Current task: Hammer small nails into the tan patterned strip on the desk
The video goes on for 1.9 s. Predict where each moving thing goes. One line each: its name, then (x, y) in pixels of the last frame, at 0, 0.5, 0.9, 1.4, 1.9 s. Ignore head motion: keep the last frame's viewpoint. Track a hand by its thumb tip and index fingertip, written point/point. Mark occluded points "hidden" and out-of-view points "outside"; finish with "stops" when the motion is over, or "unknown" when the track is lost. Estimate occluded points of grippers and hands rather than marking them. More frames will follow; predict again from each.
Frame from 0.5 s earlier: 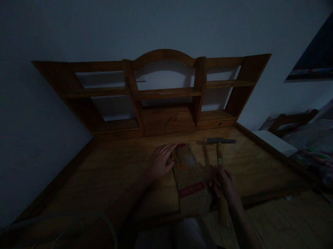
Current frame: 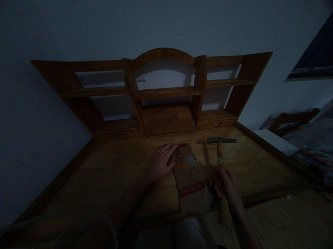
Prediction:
left hand: (172, 160)/(180, 145) (173, 159)/(179, 144) (172, 160)/(178, 144) (174, 165)/(187, 154) (175, 167)/(188, 157)

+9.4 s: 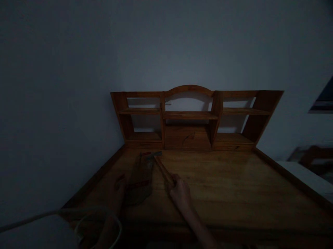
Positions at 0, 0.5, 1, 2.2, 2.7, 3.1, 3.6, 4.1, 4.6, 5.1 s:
wooden-handled hammer: (163, 170) (158, 172) (148, 177) stops
right hand: (171, 183)/(171, 177) (160, 184)/(162, 176) (147, 178)/(148, 178) (140, 176)/(139, 177) stops

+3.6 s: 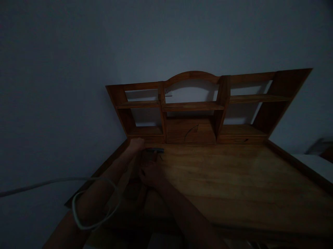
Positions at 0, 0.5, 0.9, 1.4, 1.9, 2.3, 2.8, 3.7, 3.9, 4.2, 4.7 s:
left hand: (146, 146)/(143, 145) (145, 148)/(143, 146) (144, 144)/(142, 143) (164, 151)/(161, 153) (162, 149)/(160, 150) (149, 148)/(143, 148) (144, 152)/(143, 151) (159, 151)/(159, 153) unknown
right hand: (141, 172)/(142, 172) (141, 172)/(141, 171) (141, 172)/(142, 171) (141, 172)/(141, 170) (141, 172)/(141, 171) (140, 172)/(142, 171) (141, 169)/(142, 161) (142, 169)/(142, 161) (142, 169)/(143, 163) (141, 170)/(142, 160) (142, 170)/(142, 160)

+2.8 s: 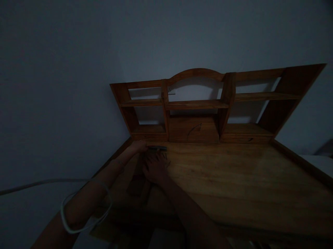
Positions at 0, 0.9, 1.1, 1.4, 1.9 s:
left hand: (147, 149)/(146, 149) (162, 149)/(162, 151) unknown

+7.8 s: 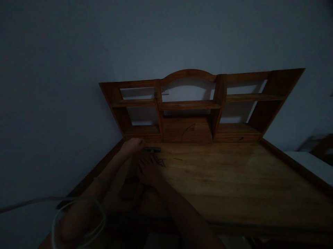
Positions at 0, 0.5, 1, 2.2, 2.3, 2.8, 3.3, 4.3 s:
small metal nail: (178, 159) (178, 159) (174, 148) (170, 152) (170, 153) hidden hidden hidden
left hand: (147, 142)/(146, 145) (150, 136)/(152, 139) (152, 142)/(151, 143) (167, 154)/(168, 153) (168, 155)/(169, 153) (160, 147)/(159, 146) stops
right hand: (138, 169)/(138, 162) (154, 153)/(149, 153) (173, 149)/(173, 147) (171, 149)/(171, 152) (170, 151)/(171, 153) (164, 165)/(165, 160) (168, 163)/(169, 162) (165, 165)/(165, 163)

